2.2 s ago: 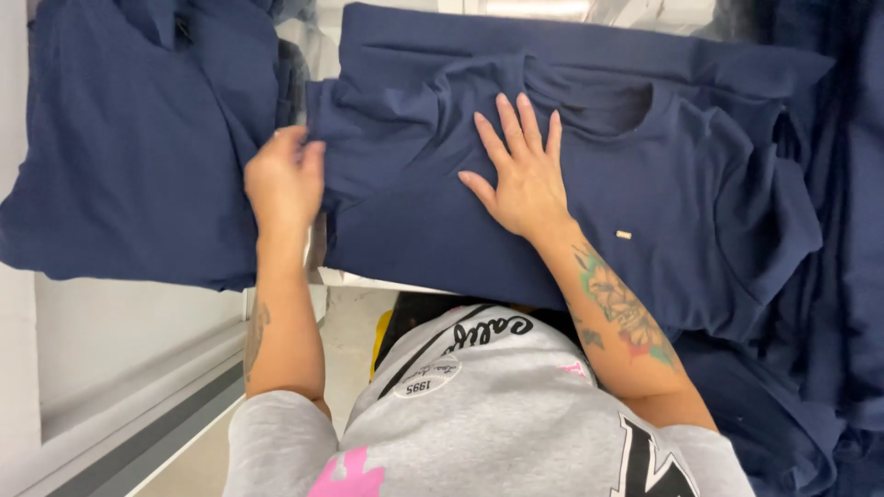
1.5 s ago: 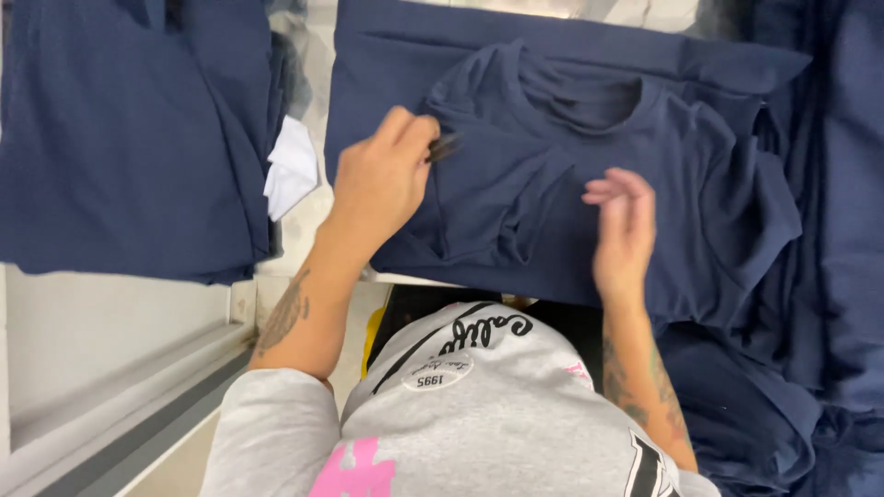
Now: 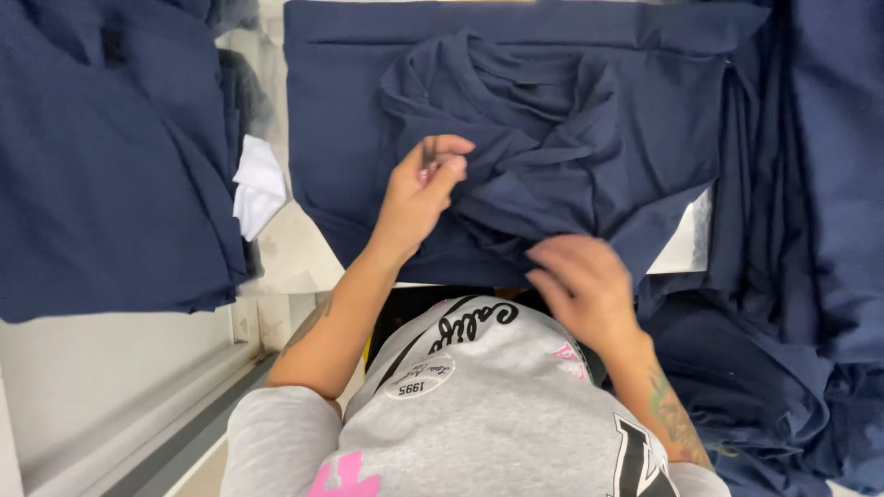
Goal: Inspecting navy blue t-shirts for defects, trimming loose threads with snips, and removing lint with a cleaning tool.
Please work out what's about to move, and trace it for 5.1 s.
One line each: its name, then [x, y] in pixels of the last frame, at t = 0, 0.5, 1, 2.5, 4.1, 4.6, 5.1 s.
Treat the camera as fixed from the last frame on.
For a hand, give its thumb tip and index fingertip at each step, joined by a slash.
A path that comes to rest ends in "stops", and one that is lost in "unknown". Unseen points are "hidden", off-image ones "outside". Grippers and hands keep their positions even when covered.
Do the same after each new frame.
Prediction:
navy blue t-shirt: hidden hidden hidden hidden hidden [644, 421] [516, 174]
pink thread snips: [431, 162] hidden hidden hidden [531, 136] [385, 106] [276, 83]
left hand: [462, 162]/[469, 148] [488, 195]/[511, 163] [362, 194]/[386, 169] outside [578, 125]/[602, 51] [657, 417]/[735, 328] [305, 92]/[275, 34]
right hand: [533, 265]/[532, 251] [563, 259]/[569, 264] [592, 187]/[603, 149] outside unknown

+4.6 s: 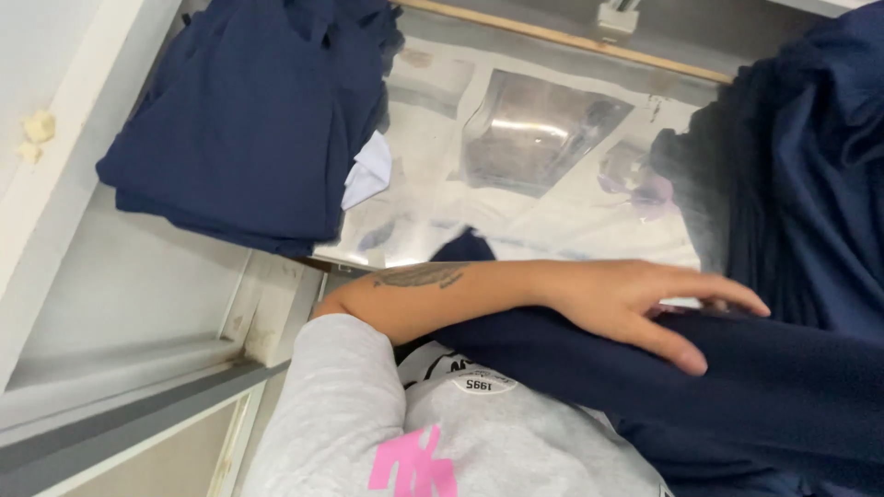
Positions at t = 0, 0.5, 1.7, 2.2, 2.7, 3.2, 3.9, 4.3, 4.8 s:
navy blue t-shirt: [691, 373] [584, 211] [598, 213] [601, 221] [602, 220] [591, 221] [591, 216] [592, 218] [601, 217]
pink thread snips: [524, 117] [452, 92] [592, 221] [604, 200] [518, 157] [427, 112] stops
small white cloth: [367, 171] [367, 171] [600, 220] [613, 209] [602, 172] [614, 176] [572, 231] [589, 224] [590, 222]
left hand: [700, 372]/[766, 305] [452, 108]/[453, 65] [585, 220]/[584, 221] [597, 204]/[603, 200] [507, 101]/[507, 83] [606, 179]/[615, 178] [573, 223]/[577, 229] [590, 218]/[591, 226] [587, 215]/[589, 221]

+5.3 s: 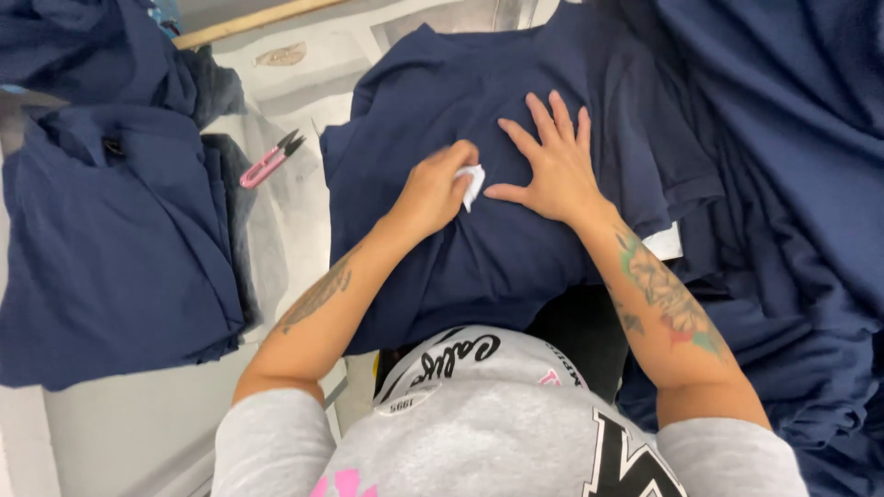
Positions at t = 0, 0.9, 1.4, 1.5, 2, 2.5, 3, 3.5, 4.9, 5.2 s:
small white cloth: [471, 184] [501, 182] [502, 190] [509, 170] [513, 155] [518, 150] [487, 116] [510, 165] [505, 108] [499, 144]
left hand: [471, 179]/[477, 164] [499, 191]/[498, 185] [497, 190]/[490, 196] [508, 171]/[504, 175] [506, 152]/[507, 159] [511, 145]/[517, 147] [493, 116]/[494, 113] [505, 163]/[511, 160] [505, 108]/[510, 105] [504, 148]/[512, 132]
right hand: [488, 194]/[503, 123] [493, 204]/[506, 111] [493, 204]/[509, 105] [494, 206]/[508, 104] [494, 207]/[511, 103] [495, 206]/[512, 103] [475, 187]/[502, 115] [484, 207]/[506, 108] [497, 165]/[518, 112] [497, 189]/[518, 111]

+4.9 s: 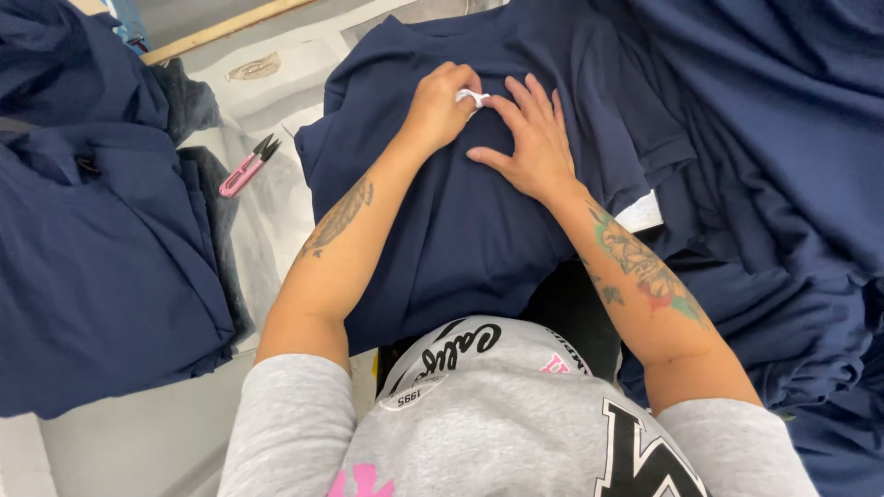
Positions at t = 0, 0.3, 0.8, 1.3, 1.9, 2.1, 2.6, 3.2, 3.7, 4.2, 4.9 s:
navy blue t-shirt: [470, 173] [466, 177] [471, 173] [478, 177] [479, 187] [477, 189] [480, 179] [484, 173] stops
small white cloth: [472, 98] [470, 134] [482, 151] [489, 126] [490, 166] [443, 110] [486, 135] [457, 150] [469, 159] [474, 139] [492, 146]
left hand: [473, 97]/[477, 94] [475, 137]/[482, 120] [480, 150]/[481, 147] [485, 122]/[492, 116] [484, 166]/[491, 158] [448, 114]/[446, 104] [479, 134]/[479, 139] [456, 148]/[456, 141] [460, 148]/[473, 152] [474, 131]/[474, 134] [486, 138]/[488, 148]
right hand: [469, 153]/[484, 98] [472, 176]/[484, 98] [477, 194]/[487, 87] [478, 195]/[489, 87] [479, 198]/[492, 90] [488, 199]/[492, 104] [475, 104]/[490, 42] [476, 86]/[510, 19] stops

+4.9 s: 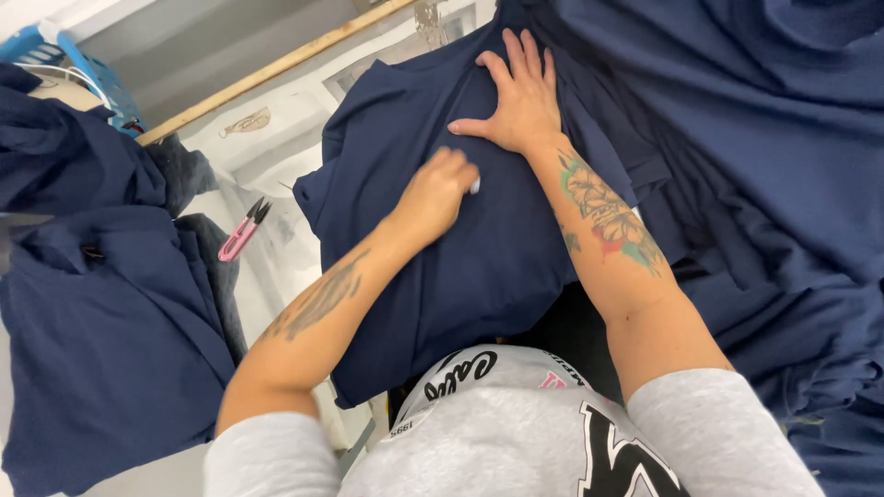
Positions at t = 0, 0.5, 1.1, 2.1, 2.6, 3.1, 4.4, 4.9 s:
navy blue t-shirt: [470, 207] [471, 208] [466, 208] [470, 213] [503, 295] [432, 183] [427, 200] [412, 252]
pink thread snips: [245, 229] [245, 229] [245, 229] [245, 229] hidden hidden [332, 170] [300, 175]
small white cloth: [474, 184] [471, 188] [464, 220] [205, 267] stops
left hand: [464, 181]/[468, 190] [469, 185]/[464, 193] [457, 214]/[469, 222] [371, 264]/[354, 263] [284, 241]/[231, 188] [226, 257]/[217, 228] [327, 184]/[327, 166] [332, 180]/[313, 163]
right hand: [452, 128]/[480, 64] [451, 125]/[478, 63] [455, 115]/[479, 62] [575, 243]/[621, 236] unknown

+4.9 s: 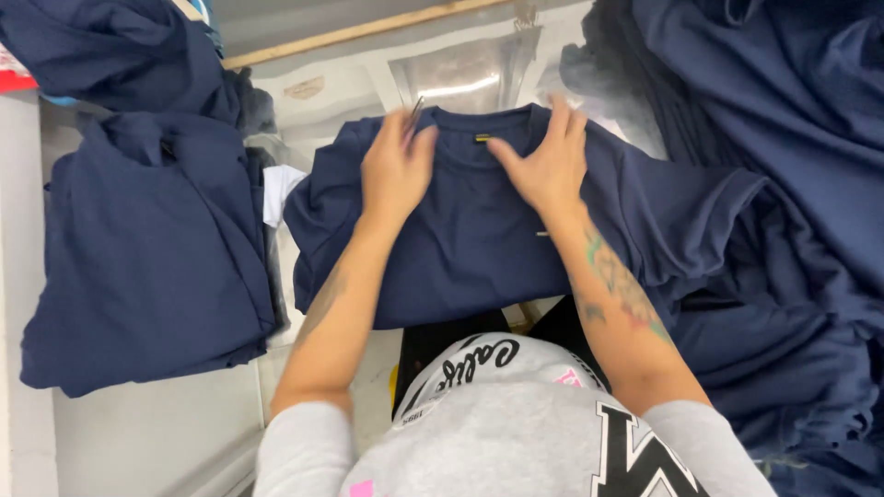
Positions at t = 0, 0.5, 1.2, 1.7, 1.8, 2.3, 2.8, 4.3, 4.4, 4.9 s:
navy blue t-shirt: [483, 221] [502, 225] [507, 227] [513, 230] [514, 230] [504, 236] [505, 235] [513, 234] stops
pink thread snips: [412, 119] [433, 117] [488, 151] [516, 168] [518, 168] [500, 165] [487, 164] [511, 170] stops
left hand: [430, 135]/[417, 115] [429, 131]/[428, 120] [494, 153]/[489, 129] [521, 176]/[518, 159] [521, 175]/[518, 160] [517, 170]/[517, 160] [512, 174]/[511, 165] [513, 168]/[526, 156] stops
right hand: [496, 147]/[549, 108] [578, 139]/[561, 142] [553, 156]/[539, 167] [550, 157]/[538, 169] [549, 159]/[538, 170] [533, 171]/[523, 169] stops

